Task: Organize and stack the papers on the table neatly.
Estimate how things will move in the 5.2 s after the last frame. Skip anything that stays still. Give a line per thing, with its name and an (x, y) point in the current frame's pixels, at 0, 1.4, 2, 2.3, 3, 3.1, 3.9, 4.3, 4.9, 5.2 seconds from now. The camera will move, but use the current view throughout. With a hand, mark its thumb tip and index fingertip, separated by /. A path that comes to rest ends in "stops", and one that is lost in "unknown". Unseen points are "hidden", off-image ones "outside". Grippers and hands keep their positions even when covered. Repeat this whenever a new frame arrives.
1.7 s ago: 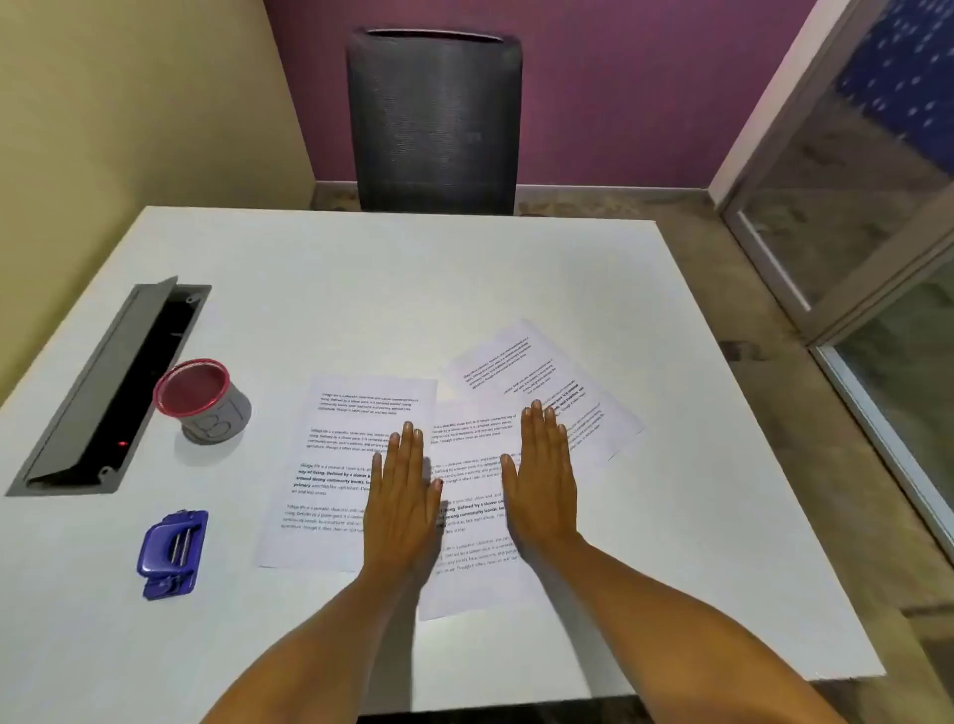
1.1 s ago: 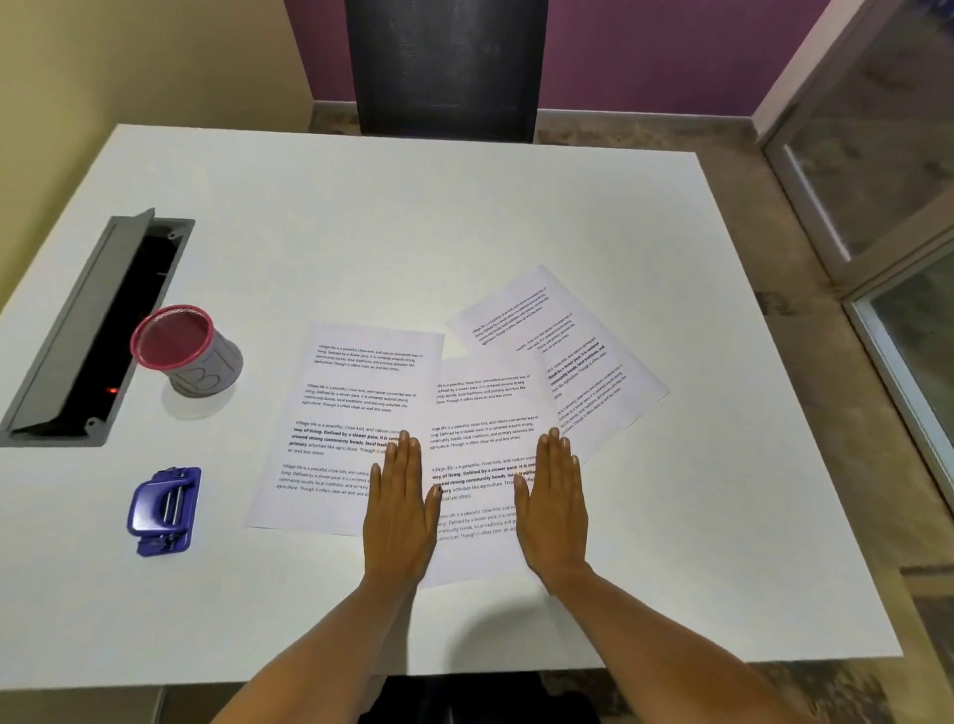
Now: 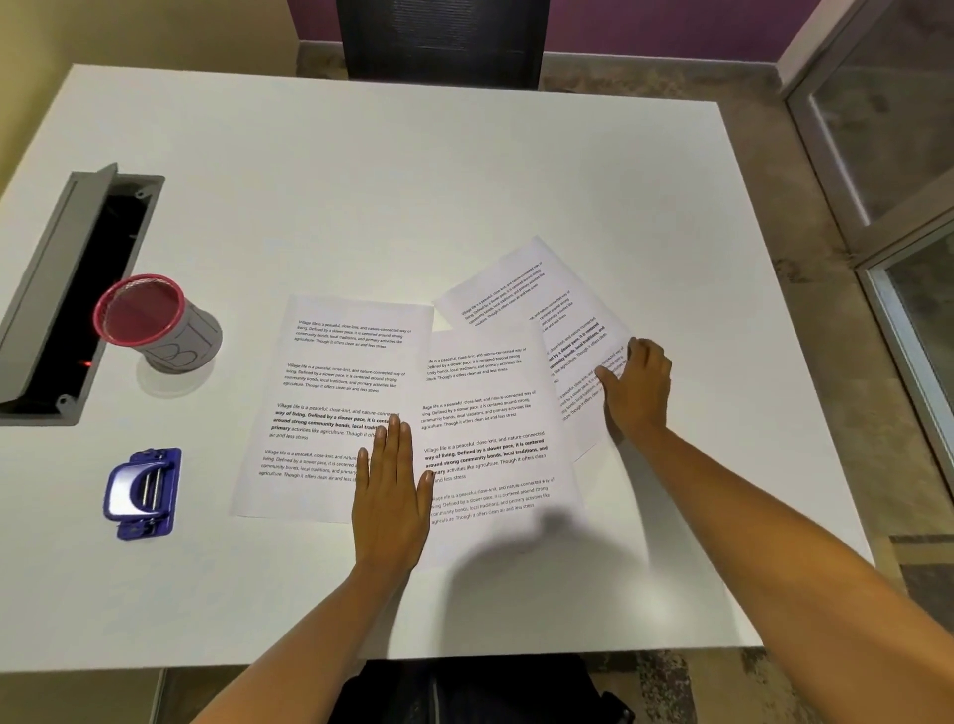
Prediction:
printed white paper sheet: (489, 437) (496, 430) (499, 431) (510, 399) (445, 356) (436, 371) (398, 398) (397, 398) (434, 395) (424, 413)
printed white paper sheet: (546, 328) (515, 425) hidden hidden hidden hidden hidden hidden hidden hidden
printed white paper sheet: (338, 403) (338, 403) (343, 407) (346, 408) (346, 412) (344, 410) (353, 371) (357, 373) (391, 340) (373, 376)
left hand: (422, 471)/(399, 429) (413, 458)/(387, 417) (335, 450)/(254, 451) (337, 452)/(264, 454) (324, 467)/(275, 443) (302, 452)/(278, 439) (359, 461)/(323, 416) (359, 464)/(324, 415) (337, 431)/(292, 419) (347, 396)/(330, 380)
right hand: (598, 377)/(631, 353) (573, 445)/(591, 434) (581, 448)/(589, 450) (595, 425)/(601, 423) (524, 408)/(523, 403) (512, 413)/(513, 414) (447, 410)/(473, 387) (433, 410)/(462, 393) (504, 431)/(506, 418) (500, 440)/(501, 420)

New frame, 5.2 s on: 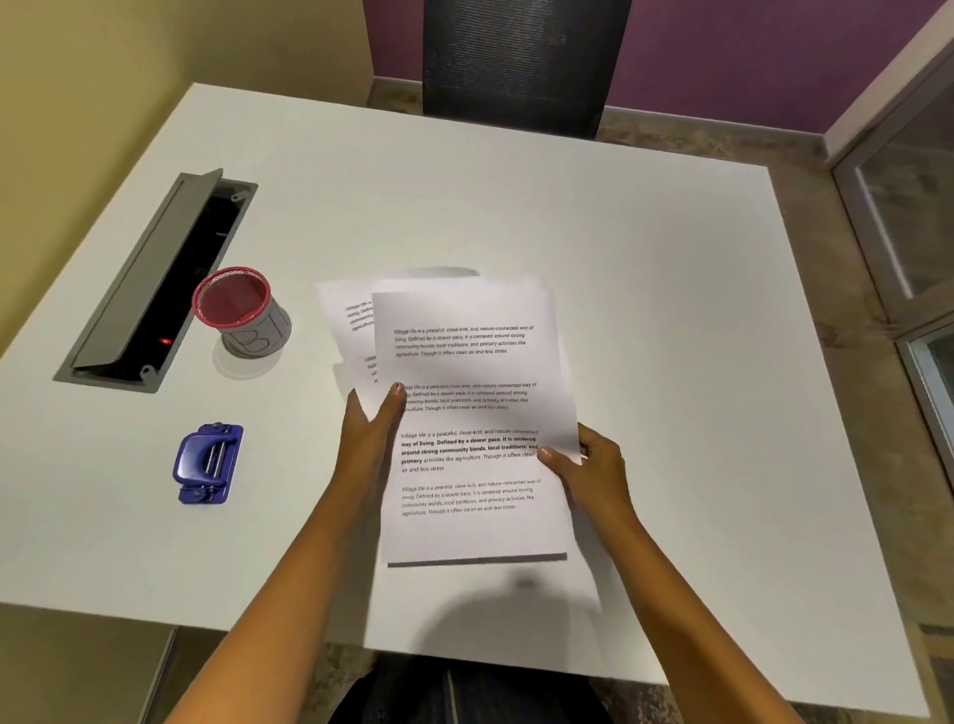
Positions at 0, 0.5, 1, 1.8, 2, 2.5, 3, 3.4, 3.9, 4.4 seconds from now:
printed white paper sheet: (470, 422) (475, 416) (515, 363) (517, 378) (517, 381) (523, 384) (522, 381) (489, 321) (491, 353) (500, 365)
printed white paper sheet: (429, 381) (448, 393) (491, 277) hidden hidden hidden hidden hidden hidden hidden
left hand: (406, 396)/(390, 380) (423, 394)/(399, 358) (428, 360)/(415, 333) (425, 366)/(431, 370) (426, 365)/(432, 366) (436, 389)/(440, 403) (426, 388)/(440, 395) (413, 370)/(417, 352) (358, 382)/(366, 376) (377, 372)/(382, 358)
right hand: (542, 455)/(546, 436) (549, 438)/(554, 416) (564, 405)/(597, 372) (591, 392)/(612, 375) (593, 393)/(610, 378) (596, 406)/(605, 391) (598, 418)/(605, 400) (552, 438)/(553, 432) (603, 427)/(595, 415) (627, 417)/(621, 409)

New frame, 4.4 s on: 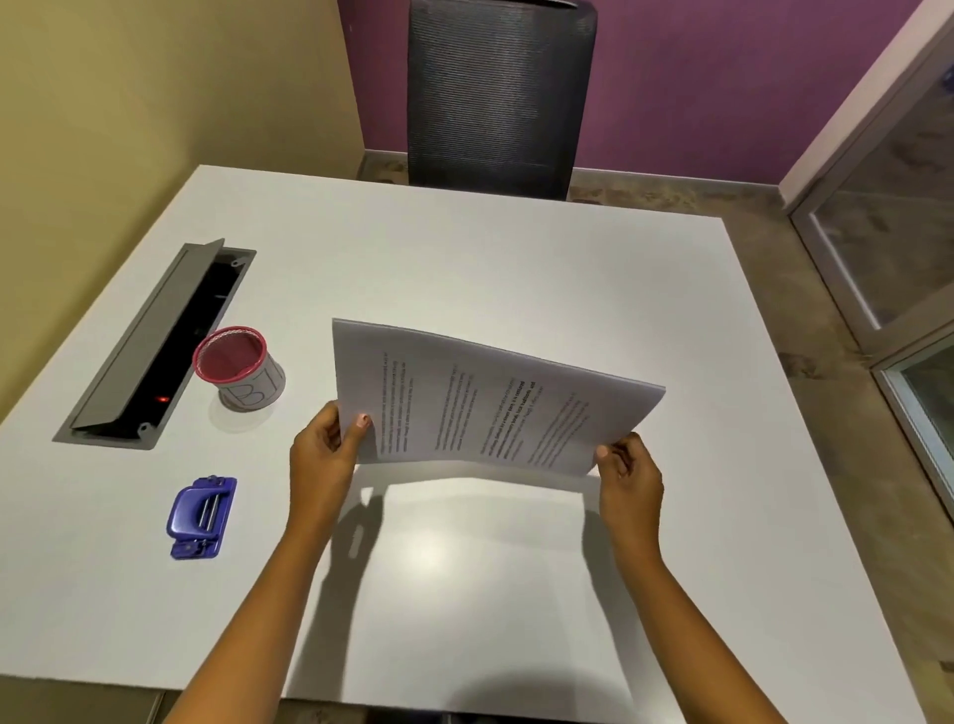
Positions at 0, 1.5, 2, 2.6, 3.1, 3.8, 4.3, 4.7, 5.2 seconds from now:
printed white paper sheet: (481, 406) (498, 454) (467, 438) (481, 408) (517, 346) (507, 373) (504, 409) (498, 415) (505, 425)
left hand: (366, 417)/(371, 405) (384, 474)/(392, 468) (343, 422)/(369, 398) (331, 384)/(344, 382) (405, 438)/(414, 422) (405, 388)/(414, 388) (406, 420)/(418, 416) (411, 435)/(421, 436) (428, 454)/(431, 433)
right hand: (604, 451)/(598, 444) (594, 503)/(603, 486) (588, 448)/(620, 406) (589, 438)/(667, 413) (558, 427)/(568, 402) (574, 411)/(572, 395) (567, 432)/(571, 416) (564, 441)/(567, 428) (562, 462)/(564, 449)

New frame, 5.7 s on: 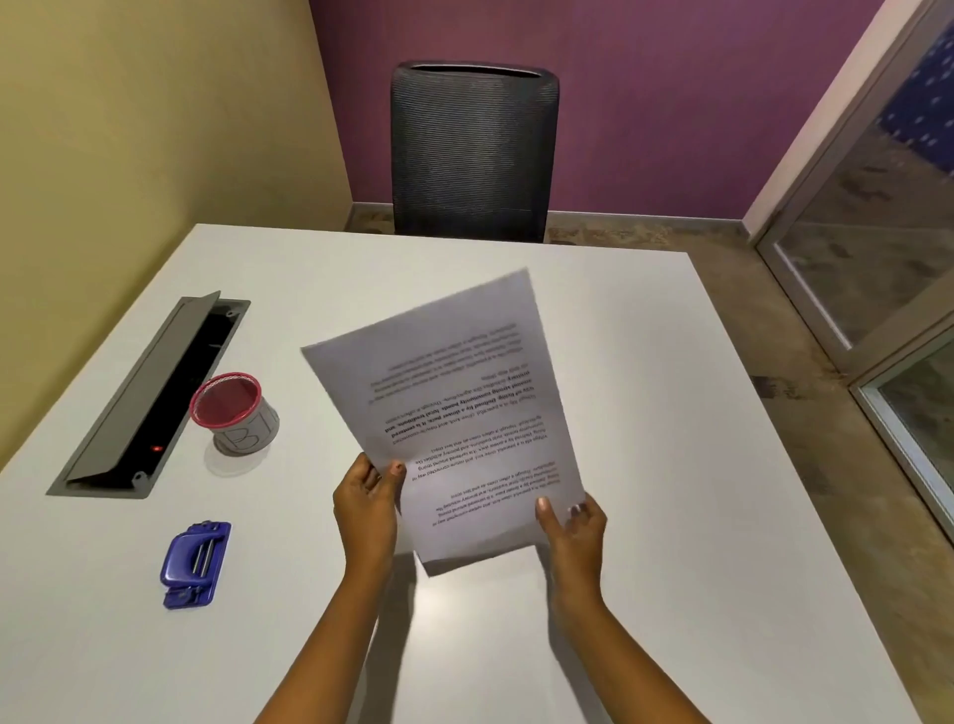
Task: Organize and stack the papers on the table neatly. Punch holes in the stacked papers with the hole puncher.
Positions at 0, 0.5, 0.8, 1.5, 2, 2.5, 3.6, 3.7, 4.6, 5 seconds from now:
printed white paper sheet: (459, 421) (465, 414) (479, 449) (482, 461) (477, 462) (475, 482) (478, 451) (483, 458) (478, 498) (480, 501)
left hand: (398, 462)/(395, 441) (368, 457)/(371, 444) (359, 455)/(358, 435) (377, 479)/(379, 466) (374, 483)/(376, 470) (369, 493)/(376, 502) (426, 530)/(428, 548) (426, 534)/(429, 543) (237, 524)/(219, 525) (174, 542)/(153, 563)
right hand: (538, 501)/(572, 489) (553, 477)/(552, 468) (583, 468)/(579, 464) (576, 494)/(577, 473) (571, 493)/(574, 473) (568, 506)/(565, 495) (521, 493)/(519, 486) (527, 494)/(525, 488) (540, 508)/(543, 510) (538, 508)/(543, 516)

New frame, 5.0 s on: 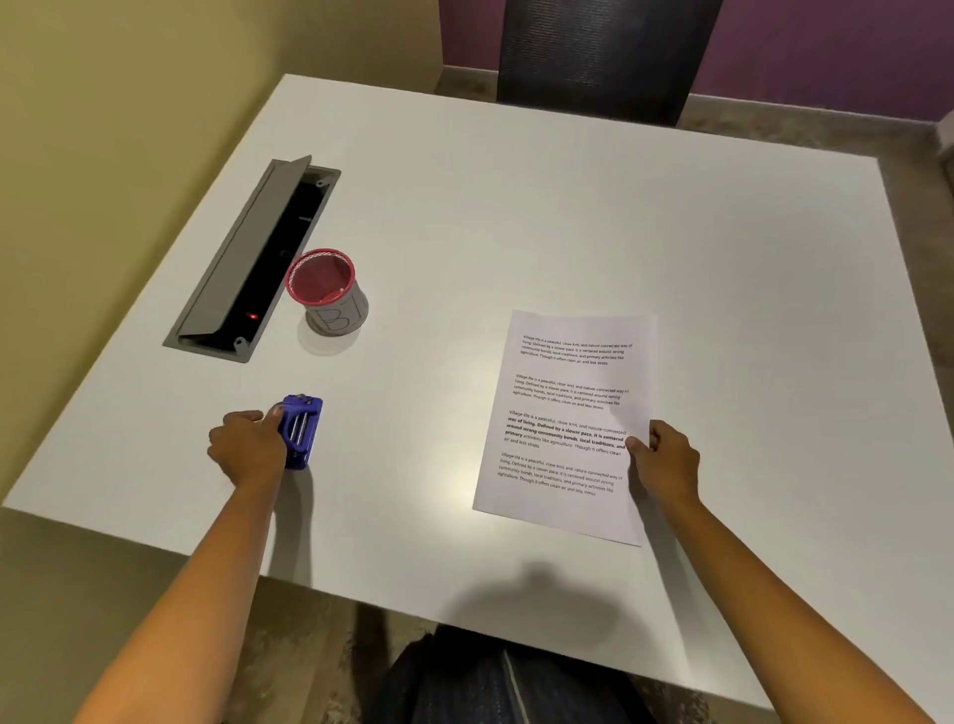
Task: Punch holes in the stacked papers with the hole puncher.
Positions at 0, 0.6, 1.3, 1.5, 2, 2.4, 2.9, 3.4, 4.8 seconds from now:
printed white paper sheet: (571, 422) (571, 422) (570, 420) (568, 420) (571, 420) (559, 415) (538, 406) (540, 419) (538, 423)
blue hole puncher: (292, 431) (356, 422) (459, 401) (464, 400) stops
left hand: (275, 410)/(256, 425) (337, 403)/(345, 425) (455, 383)/(451, 405) (458, 389)/(449, 391) (449, 394)/(436, 378) (457, 394)/(447, 385) stops
right hand: (635, 441)/(641, 451) (634, 440)/(636, 442) (636, 440)/(642, 448) (636, 440)/(640, 447) (633, 447)/(652, 453) (617, 443)/(640, 454) (601, 431)/(624, 438) (602, 444)/(623, 450) (605, 427)/(613, 424)

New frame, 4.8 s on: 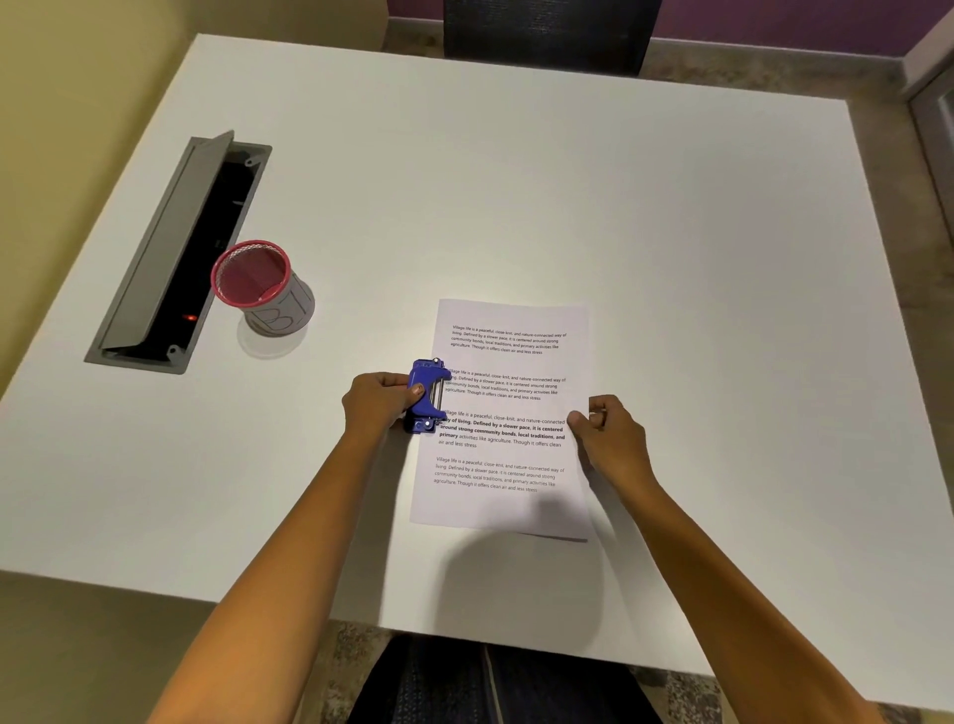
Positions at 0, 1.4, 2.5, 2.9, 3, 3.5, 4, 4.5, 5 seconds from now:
printed white paper sheet: (505, 413) (505, 412) (506, 412) (506, 413) (506, 413) (506, 414) (509, 415) (561, 426) (562, 410)
left hand: (420, 391)/(411, 384) (420, 395)/(414, 387) (416, 392)/(400, 392) (417, 394)/(400, 392) (418, 395)/(400, 393) (411, 398)/(408, 392) (419, 388)/(397, 397) (413, 392)/(397, 391) (473, 412)/(468, 407)
right hand: (575, 413)/(583, 408) (581, 421)/(583, 416) (582, 421)/(584, 419) (581, 421)/(584, 420) (581, 422)/(584, 420) (582, 421)/(585, 417) (587, 425)/(589, 417) (635, 439)/(640, 429) (640, 433)/(644, 421)

